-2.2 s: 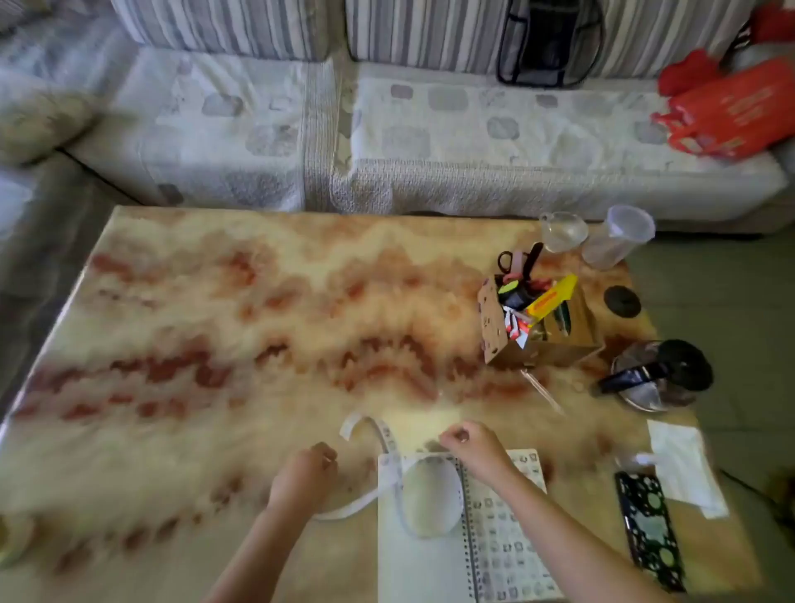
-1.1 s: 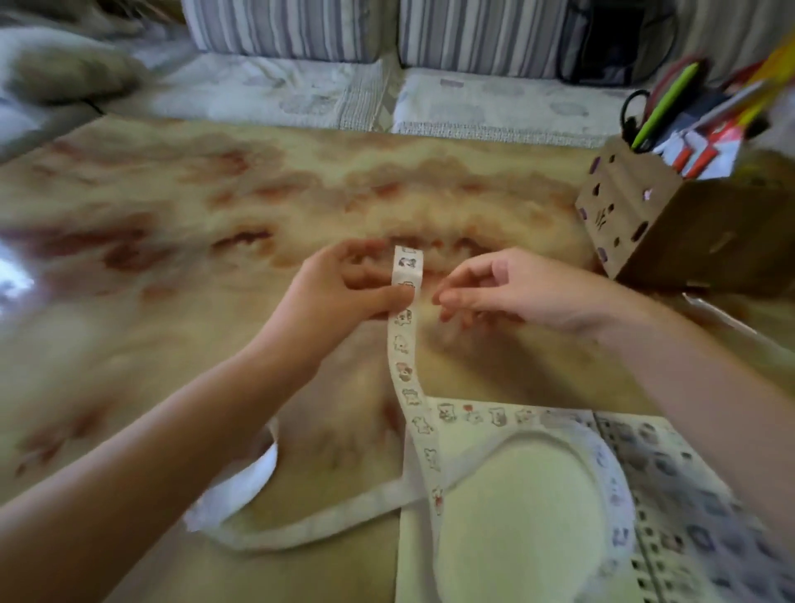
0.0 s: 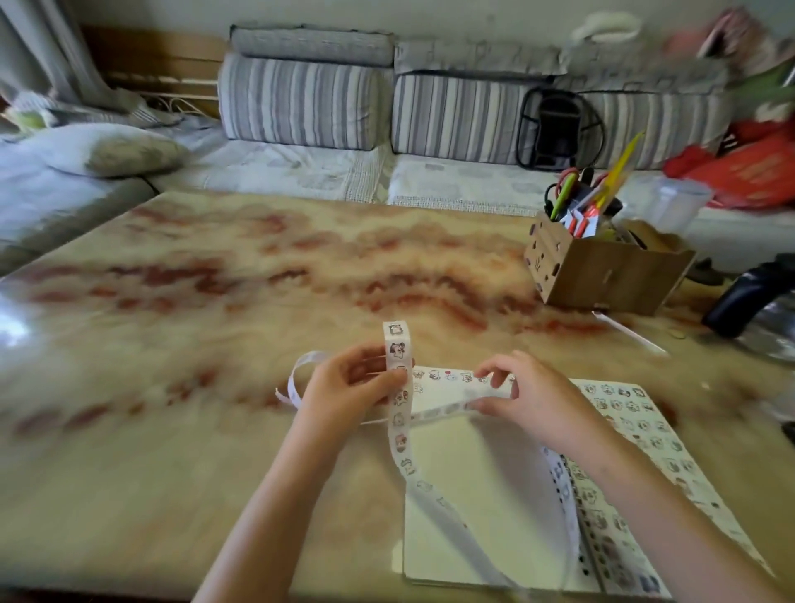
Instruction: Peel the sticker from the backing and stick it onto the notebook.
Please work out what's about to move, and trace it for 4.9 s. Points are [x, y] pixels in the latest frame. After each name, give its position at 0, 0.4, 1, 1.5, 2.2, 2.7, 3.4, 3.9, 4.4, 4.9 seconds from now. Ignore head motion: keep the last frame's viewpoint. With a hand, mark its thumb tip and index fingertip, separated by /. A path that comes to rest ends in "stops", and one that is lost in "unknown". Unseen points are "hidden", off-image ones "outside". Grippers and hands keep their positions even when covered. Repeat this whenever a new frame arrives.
long white sticker backing strip: [569, 504] [482, 463] [426, 535] [455, 464] [459, 469] [460, 469] [463, 472] [466, 473] stops
round pale cartoon sticker: hidden hidden hidden [323, 341] [357, 332] [393, 351] [406, 364] [413, 355] [416, 352] [423, 355]
left hand: [402, 377]/[401, 353] [275, 358]/[272, 334] [262, 352]/[243, 333] [277, 353]/[277, 325] [377, 354]/[371, 340] [410, 378]/[408, 363] [408, 380]/[412, 367] [407, 377]/[416, 362] [413, 376]/[412, 367] [417, 375]/[418, 369]
right hand: [464, 402]/[469, 379] [422, 355]/[425, 361] [286, 393]/[303, 381] [348, 363]/[346, 361] [395, 351]/[389, 344] [401, 361]/[398, 351] [412, 362]/[408, 359] [414, 365]/[414, 369] [418, 366]/[415, 370] [421, 363]/[415, 371]

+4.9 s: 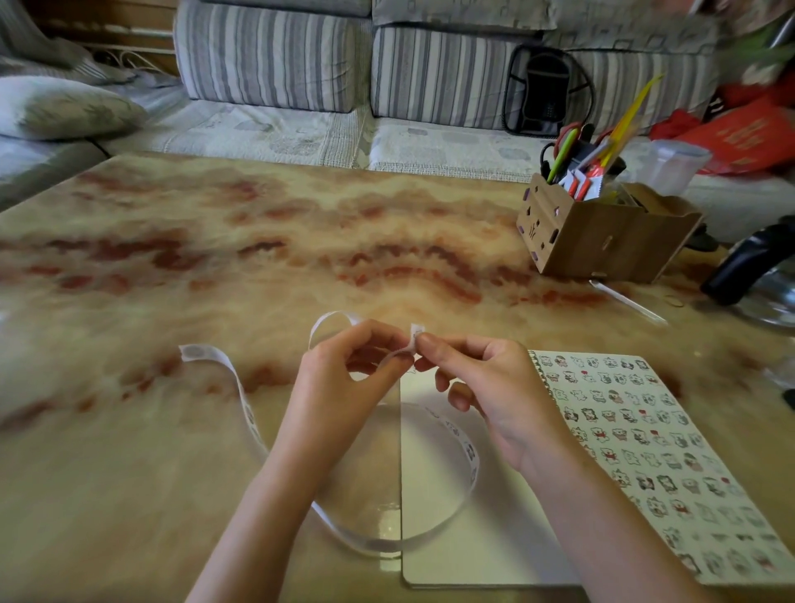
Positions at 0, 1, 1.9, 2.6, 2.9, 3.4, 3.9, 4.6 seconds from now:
long white sticker backing strip: [475, 463] [475, 470] [483, 484] [483, 483] [483, 483] [481, 490] stops
round pale cartoon sticker: [417, 333] [433, 348] [428, 366] stops
left hand: [412, 356]/[414, 349] [387, 354]/[389, 337] [410, 365]/[405, 357] [404, 361]/[405, 356] [406, 355]/[404, 353] [421, 352]/[403, 354] [420, 355]/[404, 354] [415, 355]/[403, 354]
right hand: [416, 342]/[410, 351] [438, 347]/[442, 361] [425, 357]/[433, 374] [429, 359]/[440, 375] [426, 359]/[436, 375] [423, 357]/[434, 376] [435, 349]/[445, 376] [439, 354]/[454, 367]

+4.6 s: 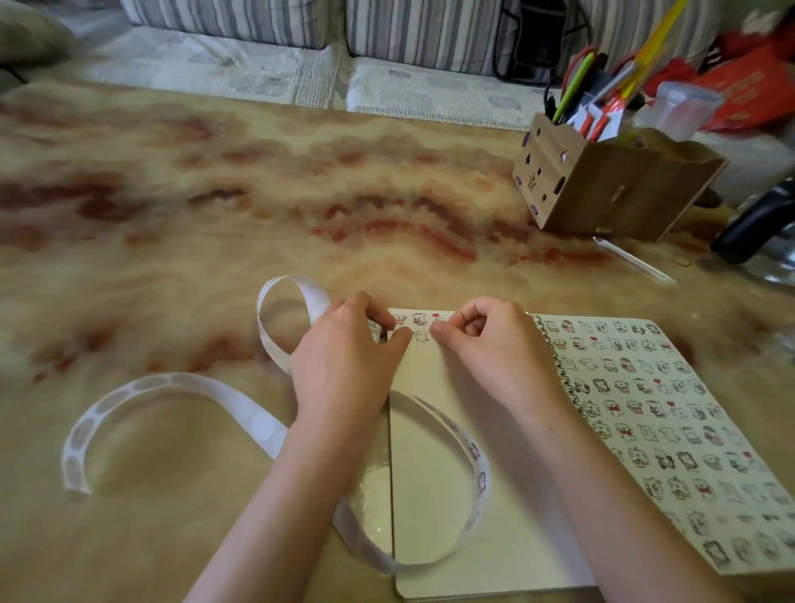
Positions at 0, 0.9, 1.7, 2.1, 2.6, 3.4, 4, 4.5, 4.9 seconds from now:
round dark cartoon sticker: hidden [414, 289] [428, 294] [429, 293] [423, 302] [423, 307] [423, 310] [443, 316] [445, 333]
round reddish cartoon sticker: hidden hidden [433, 325] [435, 324] [428, 328] [426, 335] [430, 337] [393, 330] [394, 343]
round white cat sticker: hidden hidden hidden hidden hidden [429, 362] [432, 363] [403, 357] [402, 366]
left hand: [405, 322]/[391, 321] [428, 293]/[398, 258] [436, 305]/[413, 282] [433, 310]/[426, 291] [421, 285]/[422, 291] [401, 288]/[412, 300] [412, 295]/[417, 306] [371, 293]/[375, 300] [376, 305]/[382, 315]
right hand: [432, 320]/[450, 335] [428, 284]/[429, 282] [435, 288]/[436, 285] [437, 289]/[435, 284] [428, 291]/[428, 287] [429, 295]/[428, 301] [426, 296]/[425, 303] [449, 309]/[446, 320] [449, 322]/[452, 336]

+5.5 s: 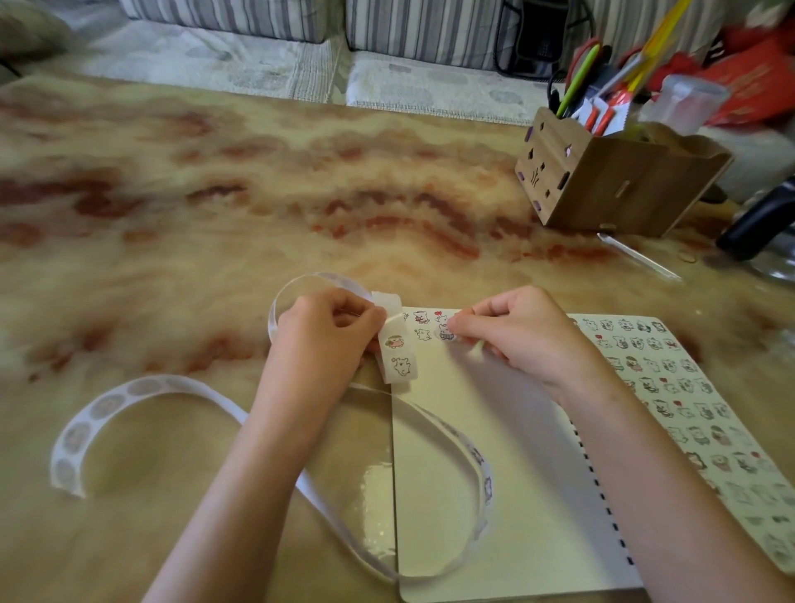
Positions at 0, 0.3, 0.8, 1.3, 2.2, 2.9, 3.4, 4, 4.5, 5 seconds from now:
round reddish cartoon sticker: [395, 342] [395, 342] [395, 341] [392, 342] [388, 343] [387, 343] [401, 320] [420, 310] [423, 315] [420, 320]
round white cat sticker: [401, 366] [401, 365] [401, 366] [397, 366] [391, 367] [391, 367] [407, 352] [428, 338] [431, 340] [428, 344]
left hand: [378, 306]/[385, 316] [379, 307]/[386, 317] [381, 309]/[387, 319] [380, 311]/[390, 319] [381, 314]/[388, 326] [383, 312]/[389, 326] [378, 279]/[384, 291] [411, 287]/[419, 301] [416, 292]/[428, 305] [407, 295]/[418, 313]
right hand: [446, 325]/[454, 342] [446, 327]/[452, 342] [448, 328]/[449, 341] [455, 332]/[450, 339] [430, 312]/[459, 317] [442, 321]/[462, 318] [431, 296]/[432, 304] [427, 307]/[425, 299] [427, 310]/[431, 309] [425, 314]/[429, 315]

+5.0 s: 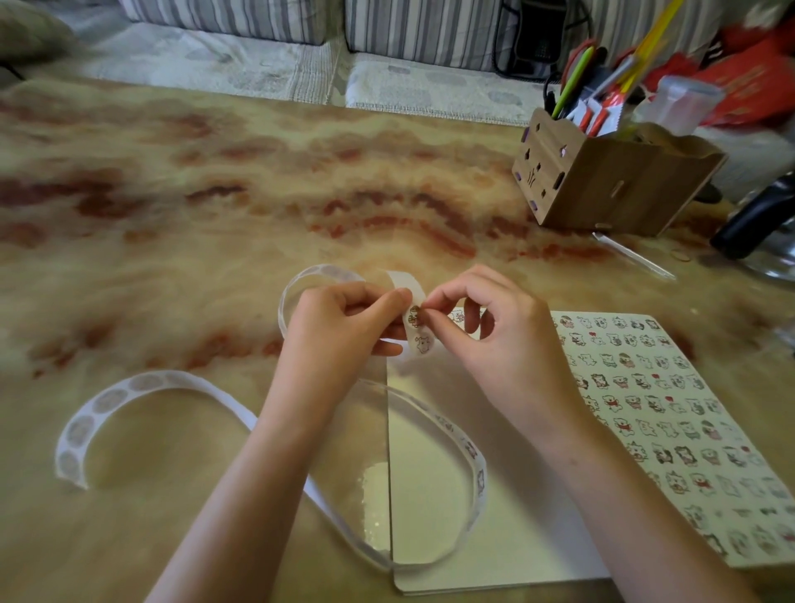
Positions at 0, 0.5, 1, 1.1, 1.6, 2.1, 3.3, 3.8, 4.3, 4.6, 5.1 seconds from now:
round reddish cartoon sticker: [415, 317] [465, 292] [468, 328] [465, 328] [463, 331] stops
round white cat sticker: [422, 341] [413, 340] [410, 357] [410, 356] [411, 356] [411, 357] [410, 358] [408, 359] [411, 342] [415, 321] [427, 307]
left hand: [403, 293]/[413, 310] [388, 288]/[395, 308] [391, 304]/[397, 322] [391, 305]/[397, 323] [392, 307]/[398, 325] [394, 306]/[397, 324] [392, 311]/[395, 329] [392, 311]/[396, 330] [389, 292]/[397, 310] [387, 272]/[397, 302] [415, 286]/[422, 301]
right hand: [420, 311]/[423, 312] [471, 289]/[470, 293] [467, 321]/[470, 325] [464, 320]/[470, 327] [456, 323]/[464, 331] [459, 326]/[464, 331] [462, 312]/[477, 308] [465, 315]/[475, 302] [467, 293]/[469, 298] [417, 312]/[425, 303] [433, 301]/[431, 294]

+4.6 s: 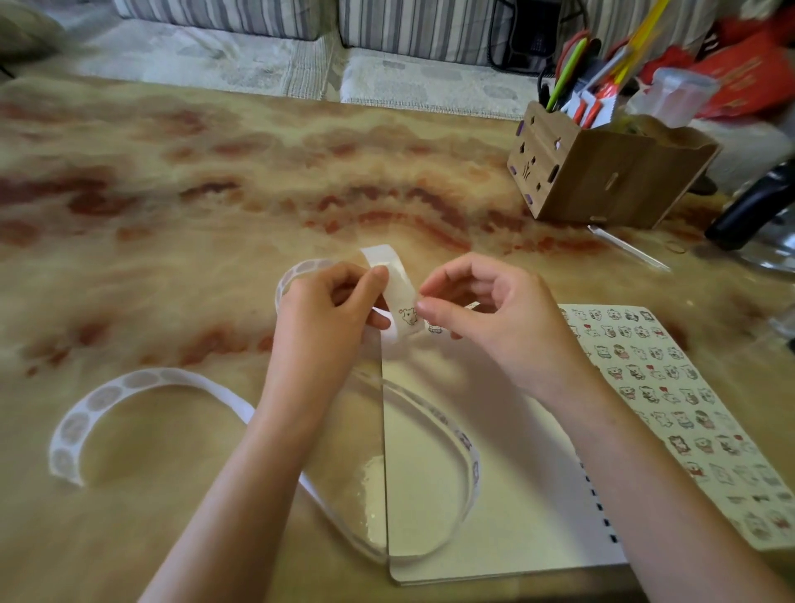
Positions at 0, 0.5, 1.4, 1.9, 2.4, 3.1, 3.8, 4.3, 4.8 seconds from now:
round white cat sticker: [409, 315] [421, 301] [419, 308] [493, 310] [479, 325] stops
left hand: [381, 266]/[391, 296] [409, 279]/[416, 295] [402, 283]/[413, 302] [388, 294]/[396, 312] [391, 303]/[400, 325] [391, 306]/[400, 326] [390, 309]/[398, 331] [391, 308]/[399, 329] [389, 284]/[397, 306]
right hand: [411, 305]/[418, 297] [427, 295]/[424, 287] [418, 299]/[423, 302] [488, 302]/[491, 303] [475, 314]/[478, 317] [471, 317]/[478, 323] [485, 306]/[489, 303] [467, 313]/[490, 305] [482, 293]/[483, 296]

